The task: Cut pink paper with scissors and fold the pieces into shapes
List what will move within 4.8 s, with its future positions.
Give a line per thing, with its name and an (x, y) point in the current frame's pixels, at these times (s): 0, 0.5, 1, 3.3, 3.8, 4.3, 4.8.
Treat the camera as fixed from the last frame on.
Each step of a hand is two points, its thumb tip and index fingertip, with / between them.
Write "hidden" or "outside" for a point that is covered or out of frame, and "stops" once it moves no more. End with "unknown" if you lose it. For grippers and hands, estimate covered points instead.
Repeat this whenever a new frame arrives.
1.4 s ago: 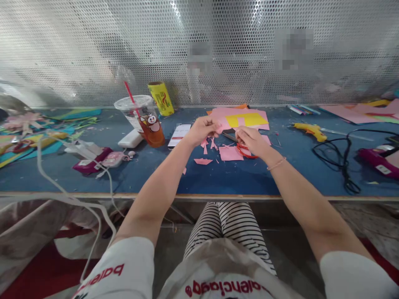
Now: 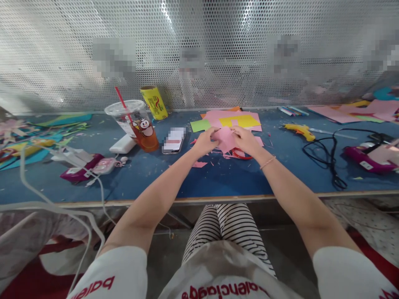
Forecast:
red and yellow scissors: (239, 154) (239, 154) (239, 154) hidden (232, 134) stops
pink paper rectangle: (225, 139) (224, 129) (225, 125) (210, 120) (210, 120) (210, 119) (214, 121)
left hand: (220, 142)/(221, 133) (219, 132)/(216, 132) (223, 134)/(221, 132) (203, 121)/(202, 122) (203, 121)/(202, 122) (204, 120)/(202, 121) (208, 121)/(206, 123)
right hand: (234, 135)/(227, 130) (233, 134)/(233, 127) (231, 133)/(236, 131) unknown

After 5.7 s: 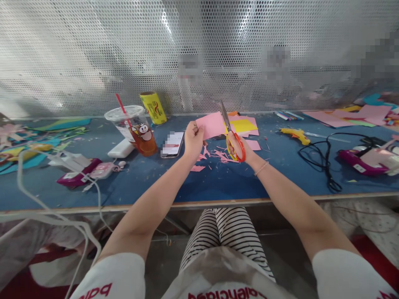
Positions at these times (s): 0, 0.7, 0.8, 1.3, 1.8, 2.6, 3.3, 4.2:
red and yellow scissors: (231, 136) (228, 138) (228, 138) (228, 139) (228, 138) (236, 135) (238, 134) (240, 134)
pink paper rectangle: (211, 125) (210, 125) (210, 125) (209, 124) (209, 124) (213, 126) (218, 134) (217, 138)
left hand: (204, 126)/(202, 127) (204, 131)/(203, 125) (204, 131)/(203, 125) (203, 131)/(202, 124) (204, 131)/(203, 124) (212, 135)/(207, 128) (216, 136)/(212, 130) (210, 136)/(210, 134)
right hand: (229, 132)/(230, 144) (226, 135)/(227, 146) (226, 135)/(228, 146) (226, 135)/(228, 147) (226, 135)/(228, 146) (226, 134)/(232, 140) (226, 140)/(234, 138) (227, 137)/(235, 135)

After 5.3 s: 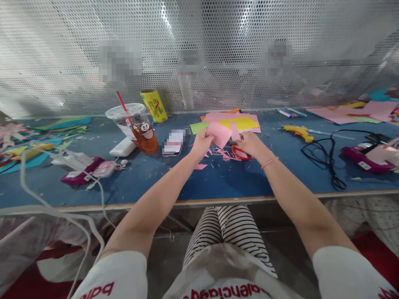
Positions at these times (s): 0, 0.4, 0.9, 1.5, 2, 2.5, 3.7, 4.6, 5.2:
pink paper rectangle: (219, 134) (218, 135) (217, 133) (226, 129) (222, 130) (224, 128) stops
left hand: (215, 138)/(218, 132) (215, 138)/(216, 134) (213, 128)/(218, 126) (227, 143)/(223, 125) (222, 139)/(218, 131) (217, 135)/(215, 130) (217, 134)/(215, 126) (216, 131)/(216, 127) (217, 130)/(216, 125)

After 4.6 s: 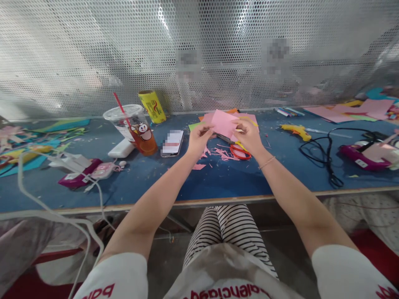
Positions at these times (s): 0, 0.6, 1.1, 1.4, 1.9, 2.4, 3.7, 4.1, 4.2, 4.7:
red and yellow scissors: (237, 149) (237, 149) (237, 149) (237, 149) (237, 149) (237, 149) (236, 131) (231, 137) stops
pink paper rectangle: (224, 124) (223, 126) (223, 127) (223, 127) (222, 128) (225, 123) (207, 122) stops
left hand: (214, 131)/(214, 127) (215, 130)/(214, 125) (215, 131)/(215, 128) (214, 131)/(215, 131) (216, 132)/(216, 133) (223, 137)/(221, 134) (198, 124)/(198, 124) (195, 123)/(195, 122) stops
right hand: (232, 132)/(231, 123) (234, 134)/(231, 121) (234, 133)/(234, 114) (235, 130)/(234, 118) (235, 131)/(234, 122) (229, 134)/(230, 127) (231, 132)/(238, 136) (230, 136)/(234, 141) (230, 136)/(232, 143) (225, 135)/(231, 139)

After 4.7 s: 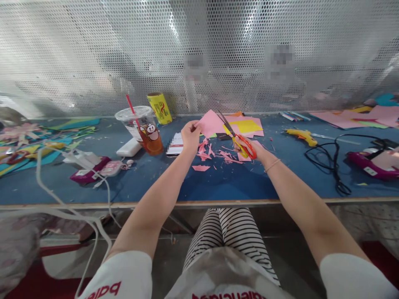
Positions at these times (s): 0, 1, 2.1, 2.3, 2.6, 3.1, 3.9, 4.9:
pink paper rectangle: (211, 124) (212, 123) (215, 123) (215, 123) (217, 126) (218, 127) (220, 128) (222, 131)
left hand: (202, 125)/(202, 124) (203, 125)/(203, 122) (207, 125)/(206, 123) (207, 125)/(206, 123) (210, 126)/(209, 123) (211, 127)/(210, 124) (213, 128)/(212, 125) (215, 130)/(214, 126)

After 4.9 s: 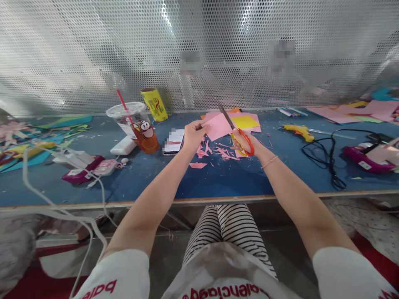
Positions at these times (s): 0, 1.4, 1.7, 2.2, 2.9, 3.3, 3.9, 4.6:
red and yellow scissors: (236, 133) (244, 146) stops
pink paper rectangle: (218, 127) (235, 144) stops
pile of pink paper scraps: (213, 150) (210, 149) (205, 150) (206, 148) (206, 149) (204, 146) stops
left hand: (212, 127)/(210, 123) (197, 144)/(202, 139) (199, 144)/(204, 144) (193, 143)/(198, 143) (202, 150)/(200, 150) (197, 145)/(198, 146) (205, 141)/(209, 143) (188, 147)/(190, 149)
right hand: (231, 130)/(235, 139) (223, 150)/(219, 142) (206, 168)/(201, 157) (220, 145)/(216, 142) (214, 154)/(214, 155) (212, 158)/(208, 156) (208, 150)/(201, 144) (213, 146)/(212, 149)

